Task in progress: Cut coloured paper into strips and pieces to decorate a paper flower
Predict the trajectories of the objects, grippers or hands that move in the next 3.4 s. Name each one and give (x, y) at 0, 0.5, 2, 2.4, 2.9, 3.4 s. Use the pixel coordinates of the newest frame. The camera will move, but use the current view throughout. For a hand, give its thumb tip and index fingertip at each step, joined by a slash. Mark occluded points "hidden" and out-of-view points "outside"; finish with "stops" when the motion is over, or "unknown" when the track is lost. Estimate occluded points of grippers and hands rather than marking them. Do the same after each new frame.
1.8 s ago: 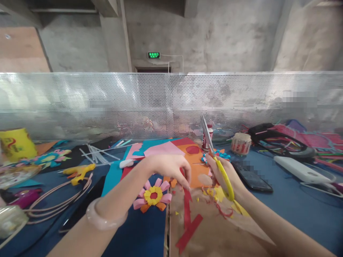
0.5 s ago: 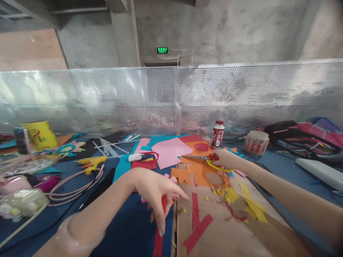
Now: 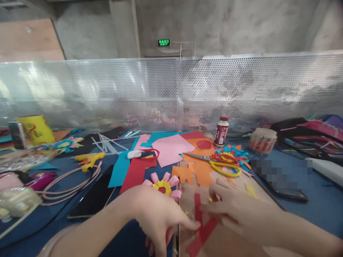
left hand: outside/(200, 230) outside/(204, 228) outside/(200, 235) outside/(200, 237) outside/(199, 238) outside/(202, 230)

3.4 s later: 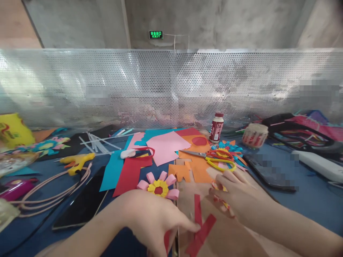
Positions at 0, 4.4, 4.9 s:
long turquoise paper piece: (112, 172) (111, 175) (105, 170)
red paper strip with notched end: (167, 239) (133, 237) (133, 237)
left hand: outside/(202, 229) (122, 162)/(117, 157) (121, 150)/(118, 146)

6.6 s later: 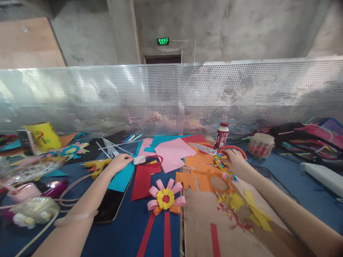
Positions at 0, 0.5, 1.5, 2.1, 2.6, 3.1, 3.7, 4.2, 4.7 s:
scissors with yellow and red handles: (218, 153) (224, 151) (244, 145) (258, 144) (252, 142) (241, 138) (278, 134) (262, 142) (253, 147)
long turquoise paper piece: (122, 177) (122, 177) (126, 166) (126, 171) (126, 171) (125, 171) (126, 172) (126, 170) (131, 145)
left hand: (133, 158)/(134, 161) (133, 159)/(135, 161) (131, 153)/(132, 150) (132, 156)/(131, 154) (133, 158)/(131, 156) (134, 158)/(131, 157) (133, 158)/(133, 158) (128, 157)/(131, 152) (131, 143)/(126, 131)

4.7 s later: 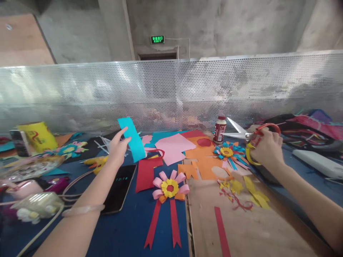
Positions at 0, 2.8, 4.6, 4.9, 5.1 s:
scissors with yellow and red handles: (250, 136) (264, 142) hidden hidden hidden
long turquoise paper piece: (132, 139) (146, 146) (146, 136) (142, 144) (144, 141)
left hand: (132, 137)/(126, 127) (150, 146)/(145, 134) (150, 148)/(148, 140) (149, 149)/(147, 141) (151, 147)/(147, 136)
right hand: (251, 143)/(258, 131) (250, 143)/(250, 144) unknown

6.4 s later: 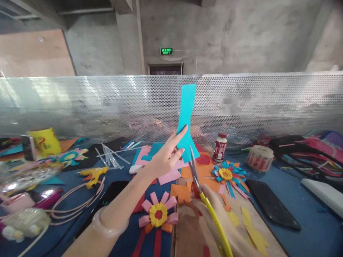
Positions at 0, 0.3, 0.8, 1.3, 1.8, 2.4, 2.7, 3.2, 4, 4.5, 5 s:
long turquoise paper piece: (186, 121) (195, 126) (194, 125) (197, 126) (194, 122) (185, 123) (183, 123) (187, 128) stops
left hand: (184, 150)/(188, 126) (188, 156)/(194, 131) (188, 157)/(194, 131) (188, 158)/(197, 132) (188, 157)/(195, 129) (180, 144)/(187, 128) (185, 146)/(187, 130) (188, 147)/(192, 133) stops
right hand: (194, 201)/(192, 195) (194, 202)/(191, 196) (194, 204)/(191, 197) (196, 204)/(192, 197) (196, 204)/(193, 198) (196, 204)/(194, 198) (195, 206)/(192, 198) stops

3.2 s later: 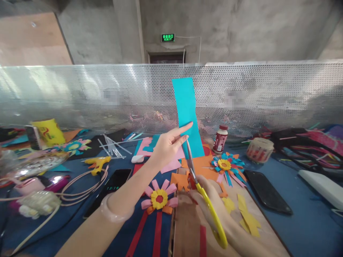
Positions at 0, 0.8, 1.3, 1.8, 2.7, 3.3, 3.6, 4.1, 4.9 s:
long turquoise paper piece: (187, 118) (188, 118) (188, 118) (189, 117) (189, 116) (190, 117) (188, 117) (186, 118) (189, 133)
left hand: (188, 136)/(192, 123) (189, 138)/(193, 124) (188, 138)/(193, 123) (188, 138)/(193, 124) (188, 138)/(193, 124) (184, 136)/(193, 125) (183, 136)/(193, 125) stops
right hand: (192, 192)/(189, 185) (192, 193)/(189, 185) (192, 192)/(189, 183) (192, 192)/(189, 184) (190, 192)/(191, 188) (191, 194)/(192, 193) (191, 194)/(192, 191) (191, 193)/(193, 193) (192, 189)/(197, 195)

